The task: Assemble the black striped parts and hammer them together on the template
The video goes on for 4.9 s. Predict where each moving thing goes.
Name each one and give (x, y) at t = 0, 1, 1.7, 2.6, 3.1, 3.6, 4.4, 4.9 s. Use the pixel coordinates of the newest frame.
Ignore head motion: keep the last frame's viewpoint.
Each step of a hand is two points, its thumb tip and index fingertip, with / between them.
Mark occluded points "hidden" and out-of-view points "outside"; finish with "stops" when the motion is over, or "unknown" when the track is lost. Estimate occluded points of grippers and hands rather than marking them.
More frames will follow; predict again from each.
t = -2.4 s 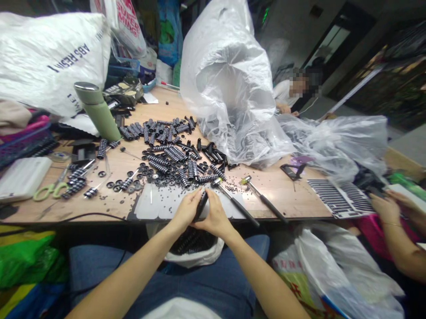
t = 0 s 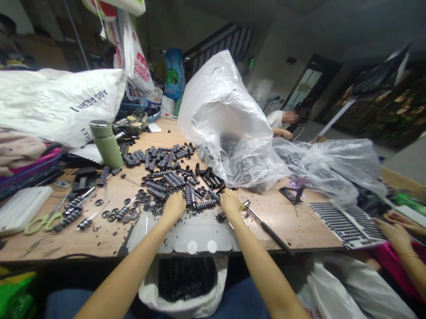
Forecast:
black-handled hammer: (234, 232) (234, 232) (234, 232) (236, 234) (210, 234) (189, 249) hidden hidden
black striped roller: (177, 195) (181, 220) (185, 244) (195, 230) (193, 227) (194, 229) hidden hidden
left hand: (183, 199)/(183, 195) (189, 221)/(187, 224) (195, 218)/(199, 224) (190, 232)/(199, 224) (210, 245)/(203, 221) (202, 247)/(203, 225) (153, 196)/(162, 194) (157, 195)/(161, 193)
right hand: (223, 194)/(224, 193) (188, 261)/(192, 209) (182, 270)/(198, 215) (237, 238)/(236, 243) (216, 236)/(214, 246) (198, 249)/(199, 257) (212, 199)/(212, 200) (200, 187)/(199, 188)

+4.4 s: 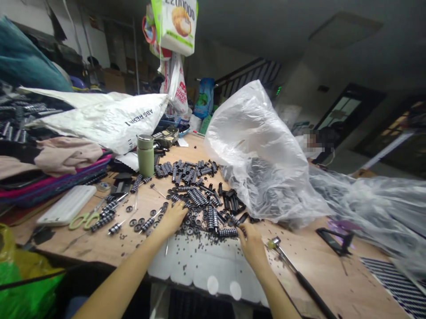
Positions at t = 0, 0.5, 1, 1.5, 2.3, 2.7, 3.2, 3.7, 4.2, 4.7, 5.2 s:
black-handled hammer: hidden hidden (281, 285) (281, 285) (281, 285) (281, 285) (278, 277) (259, 287) (239, 292) (283, 277) (286, 283)
black striped roller: hidden (182, 212) (199, 231) (201, 252) (203, 263) (214, 258) (219, 258) (218, 258) hidden hidden hidden
black plastic housing: hidden hidden (205, 249) (217, 256) (210, 259) (219, 259) (223, 256) (221, 256) hidden hidden hidden
left hand: (179, 211)/(187, 211) (186, 213)/(189, 211) (214, 242)/(210, 237) (209, 233)/(211, 227) (213, 239)/(217, 239) (220, 254)/(223, 243) (210, 261)/(222, 254) (223, 275)/(227, 254) (227, 275)/(229, 257) (214, 206)/(210, 203) (213, 211)/(213, 203)
right hand: (240, 228)/(238, 228) (226, 210)/(225, 210) (216, 251)/(214, 228) (214, 280)/(226, 231) (201, 290)/(215, 235) (209, 282)/(223, 239) (274, 278)/(278, 281) (262, 298)/(258, 312) (245, 301)/(240, 311) (266, 245)/(264, 244) (241, 210)/(243, 212)

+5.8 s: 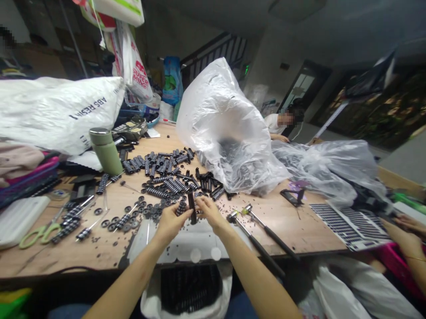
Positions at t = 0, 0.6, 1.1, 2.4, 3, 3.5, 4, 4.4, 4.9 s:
black-handled hammer: (254, 242) (254, 242) (254, 242) (250, 240) (228, 257) (201, 262) (251, 237) (252, 240) (254, 243)
black striped roller: (181, 209) (188, 229) (186, 248) (198, 242) (197, 240) (195, 243) hidden hidden hidden
black plastic housing: (192, 207) (194, 225) (192, 244) (203, 238) (201, 238) (198, 240) hidden hidden hidden
black striped roller: (205, 200) (205, 200) (205, 200) (205, 200) (205, 200) (205, 200) (206, 210) (215, 209) (193, 217)
left hand: (192, 211)/(190, 212) (192, 230)/(193, 227) (192, 223)/(196, 224) (200, 246)/(208, 237) (195, 246)/(206, 239) (207, 267)/(206, 239) (203, 228)/(204, 222) (198, 221)/(203, 215) (191, 212)/(192, 209)
right hand: (196, 202)/(193, 205) (202, 216)/(197, 223) (187, 273)/(196, 220) (240, 239)/(244, 233) (235, 261)/(233, 272) (207, 266)/(204, 275) (250, 239)/(252, 247) (223, 200)/(222, 200) (204, 211)/(203, 210)

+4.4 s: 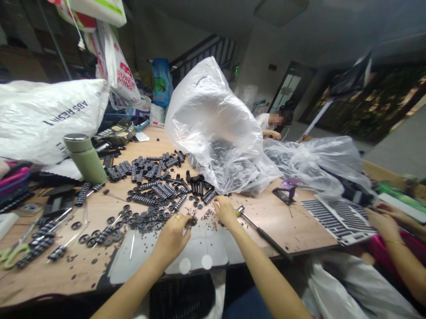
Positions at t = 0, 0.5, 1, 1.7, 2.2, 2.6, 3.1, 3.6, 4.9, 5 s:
black-handled hammer: (244, 244) (246, 247) (246, 247) (246, 247) (246, 247) (246, 247) (245, 244) (219, 258) (236, 243) (237, 240)
black striped roller: (189, 222) (175, 235) (179, 229) (173, 245) (180, 253) (182, 250) (192, 242) (190, 244) (189, 270) hidden
black plastic housing: hidden (185, 213) (184, 222) (195, 243) (186, 248) (187, 247) (196, 240) (194, 241) (194, 268) hidden
left hand: (187, 228)/(192, 220) (179, 219)/(181, 216) (190, 226)/(188, 219) (179, 226)/(185, 220) (189, 227)/(192, 227) (191, 230)/(195, 229) (187, 249)/(198, 240) (201, 259)/(201, 239) (191, 260)/(196, 251) (186, 238)/(185, 234)
right hand: (214, 203)/(213, 203) (193, 217)/(192, 216) (186, 256)/(178, 214) (189, 273)/(198, 222) (177, 284)/(189, 222) (182, 273)/(192, 224) (245, 245)/(248, 249) (226, 265)/(224, 274) (238, 240)/(240, 244) (231, 233)/(232, 232)

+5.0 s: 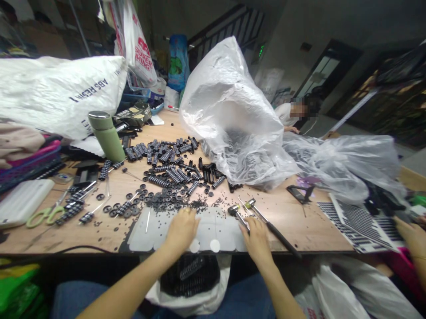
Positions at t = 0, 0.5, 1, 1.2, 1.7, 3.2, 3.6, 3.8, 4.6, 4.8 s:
black striped roller: hidden (191, 201) (198, 213) (200, 216) (184, 214) (172, 206) (180, 212) (183, 211) (186, 208) (192, 220)
black plastic housing: hidden hidden hidden hidden hidden (213, 171) (197, 211) (193, 195) (196, 211) (205, 216)
left hand: (196, 220)/(195, 217) (175, 201)/(178, 205) (205, 217)/(206, 212) (205, 217)/(207, 208) (190, 212)/(193, 207) (182, 200)/(180, 204) (194, 208)/(191, 213) (195, 209)/(192, 212) (199, 208)/(193, 211) (201, 206)/(202, 206)
right hand: (240, 222)/(240, 221) (211, 196)/(209, 196) (212, 203)/(210, 205) (213, 207)/(211, 210) (204, 198)/(200, 196) (211, 178)/(210, 179) (203, 211)/(195, 206) (202, 220)/(198, 204) (190, 235)/(197, 197) (197, 244)/(206, 196)

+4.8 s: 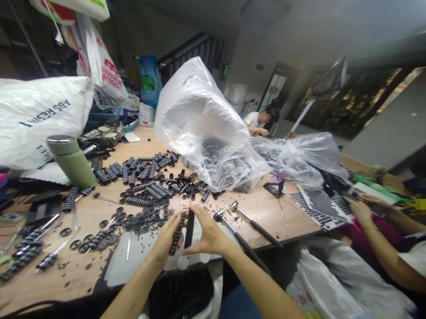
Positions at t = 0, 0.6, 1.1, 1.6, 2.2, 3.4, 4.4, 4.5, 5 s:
black-handled hammer: (240, 239) (240, 239) (240, 239) (228, 239) (196, 259) hidden (226, 242) stops
black striped roller: (177, 236) (188, 246) (189, 243) (189, 241) (185, 242) hidden hidden hidden hidden
black plastic housing: (190, 229) (194, 241) (196, 240) (194, 238) (188, 239) hidden hidden hidden hidden
black striped roller: hidden hidden hidden hidden hidden hidden (166, 244) (170, 244) (175, 253)
black plastic housing: hidden hidden hidden hidden hidden hidden (183, 238) (180, 244) (180, 248)
left hand: (185, 220)/(187, 219) (195, 223)/(197, 226) (192, 245)/(199, 232) (183, 246)/(195, 236) (203, 270)/(196, 238) (161, 199)/(164, 196) (172, 219)/(179, 215) (174, 221)/(181, 220) (182, 225)/(186, 231)
right hand: (184, 260)/(189, 208) (187, 273)/(196, 218) (194, 257)/(201, 226) (230, 246)/(228, 252) (201, 263)/(200, 272) (182, 192)/(180, 191) (180, 265)/(187, 214) (178, 272)/(184, 217) (175, 279)/(182, 223)

